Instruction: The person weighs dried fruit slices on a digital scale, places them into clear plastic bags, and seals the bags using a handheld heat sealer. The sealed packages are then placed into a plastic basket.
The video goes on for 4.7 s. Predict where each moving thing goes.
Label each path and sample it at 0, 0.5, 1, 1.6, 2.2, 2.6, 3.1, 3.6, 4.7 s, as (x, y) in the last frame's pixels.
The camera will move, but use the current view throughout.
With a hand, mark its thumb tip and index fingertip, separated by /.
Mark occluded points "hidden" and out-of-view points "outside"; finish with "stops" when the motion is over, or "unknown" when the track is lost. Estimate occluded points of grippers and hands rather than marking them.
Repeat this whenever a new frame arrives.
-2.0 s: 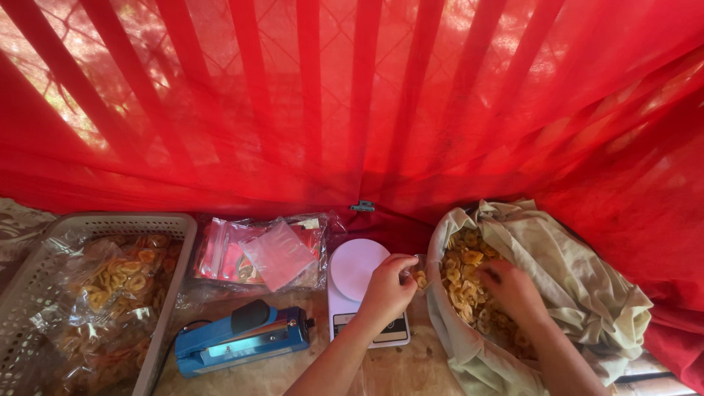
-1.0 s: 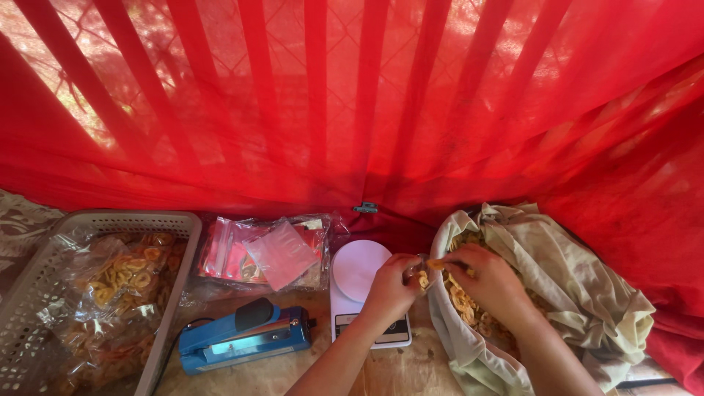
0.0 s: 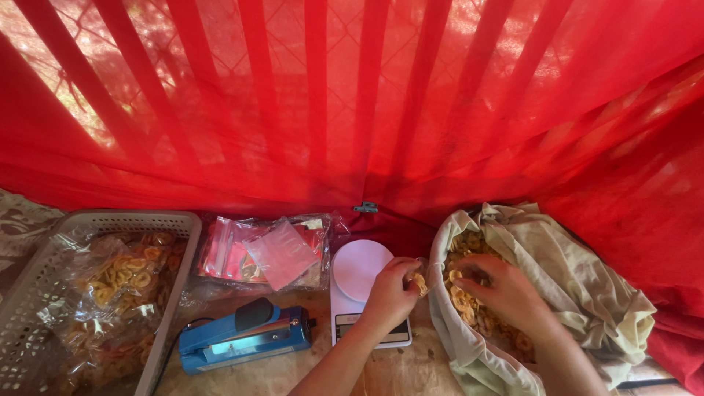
left hand: (415, 284)/(418, 264) (409, 279)/(413, 258) (407, 280)/(411, 258) (406, 282)/(410, 261) (409, 281)/(413, 261) (404, 277)/(408, 256) (408, 282)/(411, 261) (410, 283)/(415, 264) (396, 273)/(400, 256)
right hand: (460, 284)/(459, 267) (489, 326)/(500, 328) (485, 298)/(482, 283) (484, 279)/(480, 271) (440, 270)/(433, 256) (481, 316)/(482, 301) (491, 293)/(487, 283) (446, 273)/(441, 259) (468, 299)/(462, 291)

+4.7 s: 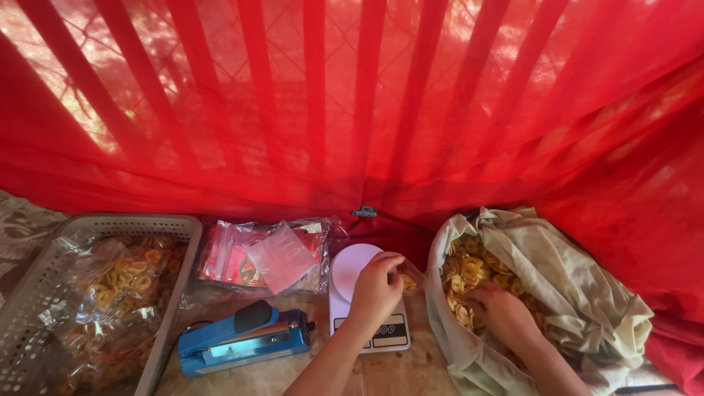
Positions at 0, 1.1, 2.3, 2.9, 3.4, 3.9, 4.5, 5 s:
small clear plastic bag of dried fruit slices: (408, 278) (413, 284) (414, 285) (385, 280) (365, 269) stops
left hand: (398, 276)/(402, 258) (403, 282)/(408, 265) (408, 286)/(412, 268) (367, 271)/(375, 257) (350, 285)/(358, 272) (350, 293)/(361, 277) (356, 312)/(363, 291) (353, 305)/(358, 282)
right hand: (469, 302)/(464, 294) (483, 306)/(485, 301) (479, 293)/(473, 280) (408, 281)/(398, 273) (399, 283)/(381, 275) (452, 273)/(447, 264) (378, 302)/(371, 280) (369, 292)/(366, 277)

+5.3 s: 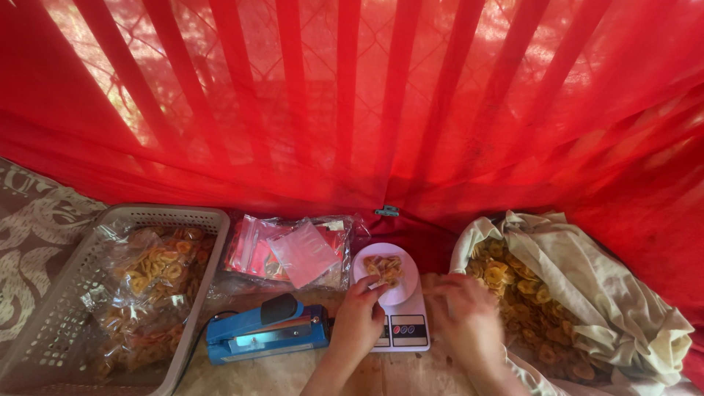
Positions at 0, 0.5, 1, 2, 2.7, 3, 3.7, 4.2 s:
right hand: (435, 302)/(438, 294) (435, 309)/(431, 297) (386, 296)/(388, 284) (449, 304)/(444, 290) (396, 286)/(390, 267) (438, 307)/(431, 290) (434, 306)/(429, 292) (401, 284)/(399, 271)

